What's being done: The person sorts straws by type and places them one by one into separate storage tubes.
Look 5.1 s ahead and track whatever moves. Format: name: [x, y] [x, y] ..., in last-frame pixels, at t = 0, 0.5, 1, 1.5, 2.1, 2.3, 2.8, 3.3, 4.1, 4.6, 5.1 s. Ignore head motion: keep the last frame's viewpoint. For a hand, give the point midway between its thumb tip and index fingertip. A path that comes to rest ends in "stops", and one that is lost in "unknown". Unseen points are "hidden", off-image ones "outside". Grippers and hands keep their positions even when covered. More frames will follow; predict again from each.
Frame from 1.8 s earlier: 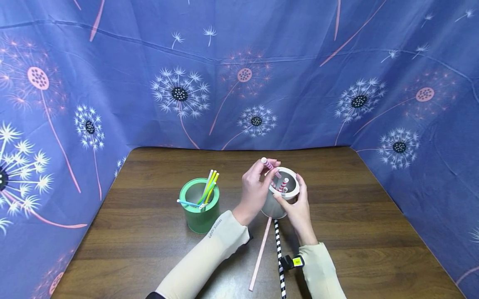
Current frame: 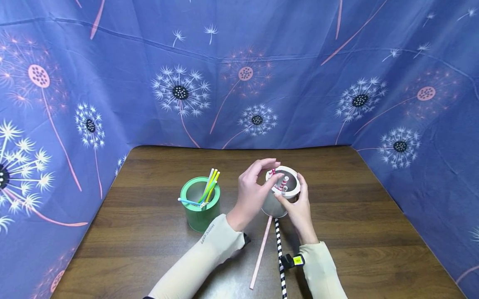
pale pink straw: [261, 252] [261, 252] [261, 252] [261, 252] [261, 253] [263, 252] [262, 252] [259, 247] [256, 217] [265, 161] [281, 166]
left hand: [285, 168] [279, 192] [283, 215] [279, 227] [274, 241] [273, 240] [273, 240] [270, 238] [267, 212] [271, 159] [289, 161]

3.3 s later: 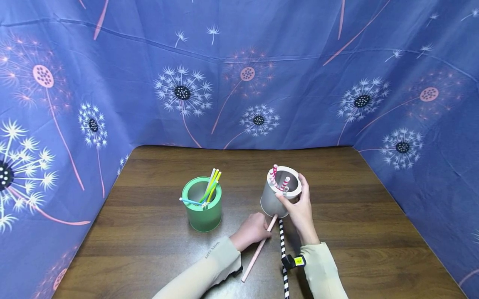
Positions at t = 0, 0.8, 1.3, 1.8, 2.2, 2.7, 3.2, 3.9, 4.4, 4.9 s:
pale pink straw: [260, 248] [257, 217] [266, 161] [282, 166] [283, 170] [286, 169] [286, 176] [283, 186] stops
left hand: [271, 238] [268, 212] [273, 159] [290, 161] [293, 163] [295, 166] [294, 176] [292, 174] [289, 185] [285, 194]

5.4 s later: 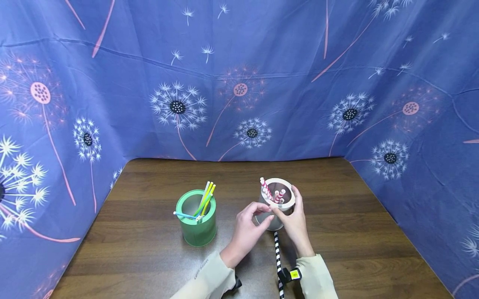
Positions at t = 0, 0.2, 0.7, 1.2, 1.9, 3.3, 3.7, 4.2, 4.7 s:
black and white striped straw: [279, 268] [279, 268] [279, 268] [279, 270] [276, 271] [267, 267] [268, 251] [264, 231] [261, 214]
left hand: [277, 215] [278, 221] [281, 235] [285, 255] [281, 264] [264, 261] [264, 250] [267, 236] [266, 220]

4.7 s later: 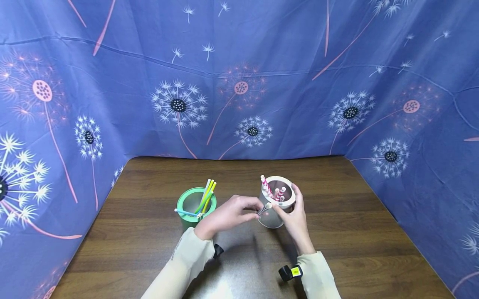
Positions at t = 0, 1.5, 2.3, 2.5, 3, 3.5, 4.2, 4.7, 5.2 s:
black and white striped straw: [261, 212] [279, 174] [276, 185] stops
left hand: [267, 217] [287, 174] [288, 174] [288, 174] [285, 180] [270, 189] [253, 206] [241, 228] [215, 255]
right hand: [288, 195] [288, 195] [288, 194] [288, 195] [289, 194] [289, 195] [292, 198] [294, 201] [296, 204]

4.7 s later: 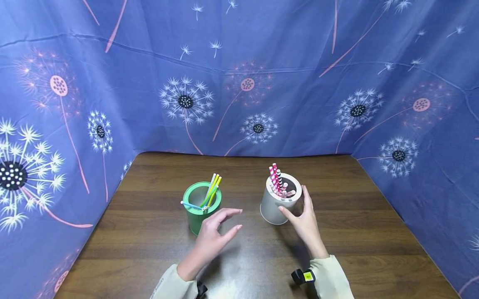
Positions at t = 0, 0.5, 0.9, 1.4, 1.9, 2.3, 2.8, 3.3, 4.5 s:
left hand: [245, 222] [220, 247] [198, 255] [182, 249] [176, 210] [166, 193] [165, 188] [169, 187] unknown
right hand: [298, 197] [300, 200] [301, 205] [301, 213] [307, 208] [312, 202] [315, 194] [310, 195] [309, 195]

